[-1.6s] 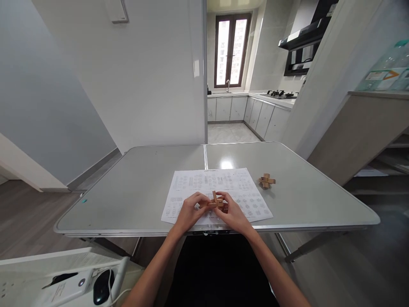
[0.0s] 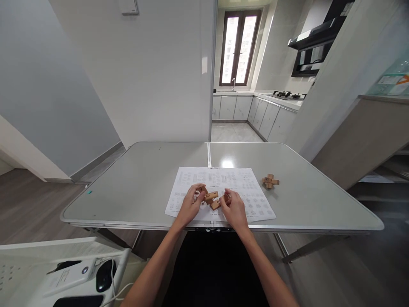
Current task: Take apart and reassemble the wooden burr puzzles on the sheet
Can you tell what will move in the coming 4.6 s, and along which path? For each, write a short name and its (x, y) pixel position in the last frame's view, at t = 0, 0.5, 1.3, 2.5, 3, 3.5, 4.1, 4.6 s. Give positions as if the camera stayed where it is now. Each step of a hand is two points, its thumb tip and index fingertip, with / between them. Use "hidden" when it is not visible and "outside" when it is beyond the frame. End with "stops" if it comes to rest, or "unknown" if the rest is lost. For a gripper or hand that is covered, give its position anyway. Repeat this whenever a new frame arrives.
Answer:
flat notched wooden puzzle piece: (204, 195) (201, 195) (203, 197) (204, 195) (206, 193) (205, 187) (208, 190) (215, 188)
flat wooden puzzle piece with closed slot: (211, 196) (213, 198) (216, 203) (218, 203) (219, 202) (225, 199) (230, 198) (230, 205)
left hand: (205, 191)/(205, 190) (208, 194)/(207, 199) (209, 196)/(206, 202) (209, 194)/(206, 200) (211, 192)/(206, 198) (201, 182)/(199, 189) (212, 186)/(206, 189) (218, 189)/(217, 190)
right hand: (222, 196)/(223, 189) (210, 209)/(221, 184) (211, 213)/(218, 190) (213, 213)/(219, 190) (213, 211)/(222, 187) (217, 208)/(227, 187) (220, 208)/(230, 188) (220, 209)/(230, 198)

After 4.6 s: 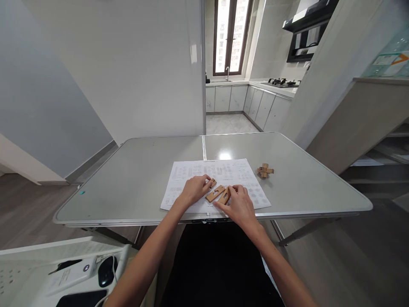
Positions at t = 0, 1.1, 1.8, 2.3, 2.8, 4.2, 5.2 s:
flat notched wooden puzzle piece: (210, 182) hidden (172, 176) stops
flat wooden puzzle piece with closed slot: (225, 197) (200, 174) (183, 177) stops
chunky wooden burr puzzle: (265, 171) (265, 171) (265, 171) (265, 171) (263, 171) (208, 208) (202, 210)
left hand: (213, 182)/(212, 184) (201, 178)/(197, 169) (182, 186)/(170, 173) (171, 190)/(167, 183) (169, 192)/(167, 187) (218, 225)/(215, 203) (203, 211)/(209, 226)
right hand: (216, 201)/(225, 190) (231, 191)/(231, 184) (230, 192)/(229, 186) (230, 193)/(228, 189) (267, 172)/(269, 171) (220, 209)/(215, 206) (215, 212)/(207, 204)

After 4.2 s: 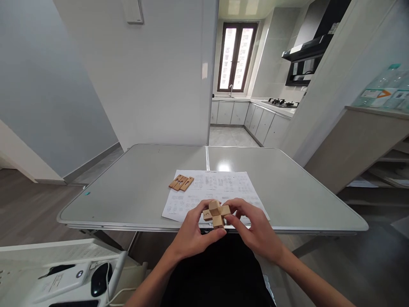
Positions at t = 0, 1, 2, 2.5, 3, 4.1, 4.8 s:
chunky wooden burr puzzle: (216, 213) (211, 215) (210, 215) (193, 204) (202, 204) (201, 200) (218, 199)
light notched wooden block: hidden hidden hidden (196, 208) (206, 208) (240, 191) (222, 197)
left hand: (226, 230)/(222, 210) (213, 215)/(216, 231) (206, 205)/(212, 215) (188, 200)/(193, 208) (200, 203)/(201, 208) (204, 202)/(201, 204) (220, 215)/(212, 189)
right hand: (228, 214)/(223, 211) (222, 218)/(215, 210) (219, 219)/(217, 204) (231, 200)/(230, 200) (219, 208)/(217, 201) (242, 195)/(242, 195) (232, 196)/(229, 197)

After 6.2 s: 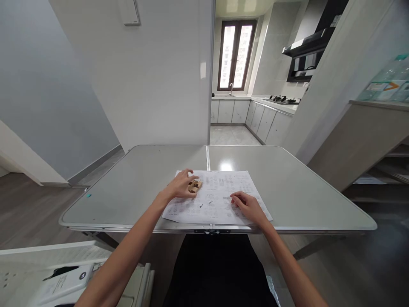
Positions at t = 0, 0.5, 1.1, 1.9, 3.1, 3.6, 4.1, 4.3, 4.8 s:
left hand: (195, 194)/(199, 180) (175, 196)/(171, 188) (175, 197)/(175, 198) (175, 196)/(175, 198) (184, 181)/(180, 177) (182, 179)/(178, 175) (184, 182)/(177, 180) (183, 182)/(176, 180) (181, 183)/(174, 180)

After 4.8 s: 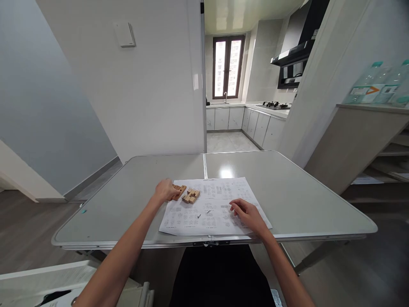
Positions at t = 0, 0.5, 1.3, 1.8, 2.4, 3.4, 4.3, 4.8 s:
flat slotted wooden puzzle piece: (174, 192) (174, 193) (173, 193) (172, 194) (169, 202) (167, 207) stops
flat wooden puzzle piece with closed slot: (180, 192) (179, 193) (178, 194) (177, 195) (175, 203) (174, 209) stops
left hand: (179, 194)/(173, 191) (179, 194)/(172, 192) (176, 191)/(173, 188) (177, 188)/(174, 186) (175, 205)/(169, 200) (174, 210)/(166, 208) (171, 211)/(170, 203) (172, 211)/(170, 202)

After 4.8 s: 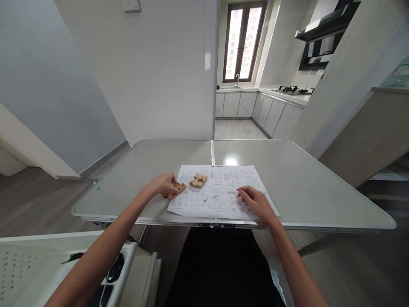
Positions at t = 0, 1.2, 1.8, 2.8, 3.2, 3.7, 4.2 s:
flat notched wooden puzzle piece: hidden hidden (213, 191) (207, 196) (206, 194) stops
flat slotted wooden puzzle piece: (172, 189) (226, 191) stops
flat wooden puzzle piece with closed slot: (177, 191) (229, 195) (226, 197) (210, 188) (211, 188) (211, 188) (211, 195)
left hand: (177, 193)/(175, 184) (227, 199)/(226, 190) (214, 187)/(213, 177) (206, 194)/(210, 195) (204, 192)/(205, 195) stops
right hand: (240, 191)/(238, 193) (241, 190)/(238, 192) (233, 200)/(233, 193) (217, 193)/(212, 190) (216, 196)/(211, 189) (217, 200)/(212, 188) (215, 202)/(210, 189)

